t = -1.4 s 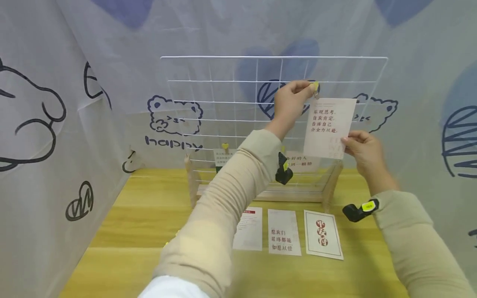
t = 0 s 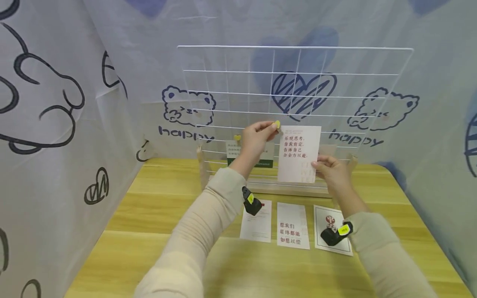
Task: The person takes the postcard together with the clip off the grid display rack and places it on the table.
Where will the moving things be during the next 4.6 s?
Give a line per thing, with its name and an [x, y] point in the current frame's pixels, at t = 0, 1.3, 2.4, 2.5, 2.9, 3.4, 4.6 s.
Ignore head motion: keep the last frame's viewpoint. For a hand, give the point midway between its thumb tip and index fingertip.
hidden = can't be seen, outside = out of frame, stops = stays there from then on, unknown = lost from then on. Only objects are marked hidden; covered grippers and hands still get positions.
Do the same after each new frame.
pale pink portrait postcard with four red text lines: [299, 154] [268, 185] [243, 204] [240, 206] [235, 210] [229, 217] [220, 218]
wooden clip with yellow heart: [278, 126] [237, 168] [203, 205] [199, 213] [197, 225] [195, 238] [192, 240]
left hand: [274, 126] [235, 166] [202, 202] [199, 209] [195, 221] [193, 233] [190, 235]
right hand: [307, 161] [278, 188] [253, 206] [251, 207] [246, 211] [238, 214] [233, 218]

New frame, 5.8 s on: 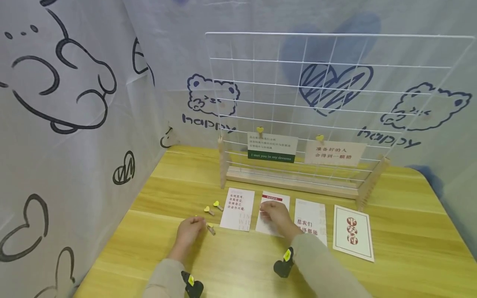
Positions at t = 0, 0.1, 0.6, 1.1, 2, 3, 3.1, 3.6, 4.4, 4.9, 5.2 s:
left hand: [205, 216] [206, 214] [214, 203] [225, 191] [239, 163] [254, 131] [256, 130] [261, 129] stops
right hand: [259, 203] [259, 201] [263, 194] [274, 187] [289, 170] [297, 158] [296, 158] [295, 154] [291, 150] stops

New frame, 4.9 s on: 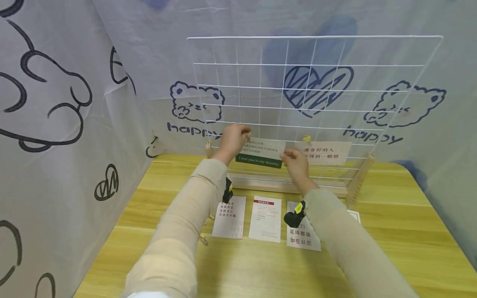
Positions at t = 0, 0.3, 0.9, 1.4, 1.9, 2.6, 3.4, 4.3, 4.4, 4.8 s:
white and green postcard: [260, 152] [260, 153] [259, 156] [259, 161] [258, 170] [263, 191] [264, 215] [264, 243] [263, 247] [264, 256]
wooden clip with yellow heart: [247, 137] [247, 137] [248, 137] [245, 139] [239, 152] [233, 169] [223, 196] [208, 228] [205, 232] [195, 236]
left hand: [248, 133] [248, 134] [247, 133] [242, 136] [237, 149] [231, 165] [222, 192] [207, 222] [205, 225] [195, 228]
right hand: [279, 152] [278, 153] [278, 155] [279, 158] [278, 168] [284, 189] [285, 210] [282, 233] [282, 236] [281, 243]

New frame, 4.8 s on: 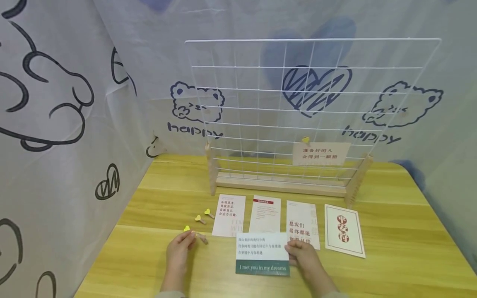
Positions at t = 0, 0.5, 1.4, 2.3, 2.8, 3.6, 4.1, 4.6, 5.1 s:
white and green postcard: [262, 254] [263, 260] [260, 264] stops
wooden clip with yellow heart: [195, 234] [189, 239] [193, 244] stops
left hand: [195, 227] [190, 232] [192, 237] [188, 230] [197, 221] [223, 202] [237, 188] [253, 176] [267, 162]
right hand: [280, 241] [281, 249] [283, 251] [284, 244] [289, 231] [301, 213] [310, 201] [316, 187] [324, 177]

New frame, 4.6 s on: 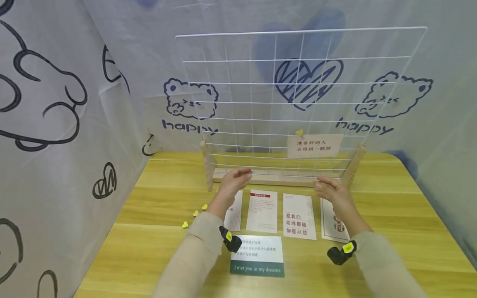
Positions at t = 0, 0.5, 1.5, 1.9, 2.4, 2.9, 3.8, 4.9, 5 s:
pale pink landscape postcard with two red text lines: [315, 147] [315, 147] [315, 147] [315, 147] [315, 147] [316, 145] [316, 149] [312, 165] [311, 167]
wooden clip with yellow heart: [300, 134] [300, 134] [300, 134] [300, 134] [300, 131] [300, 132] [300, 135] [288, 142] [286, 143]
left hand: [249, 170] [262, 156] [290, 137] [296, 132] [297, 131] [296, 131] [295, 134] [284, 140] [282, 142]
right hand: [311, 180] [318, 169] [335, 149] [335, 144] [335, 141] [334, 140] [333, 144] [332, 159] [331, 161]

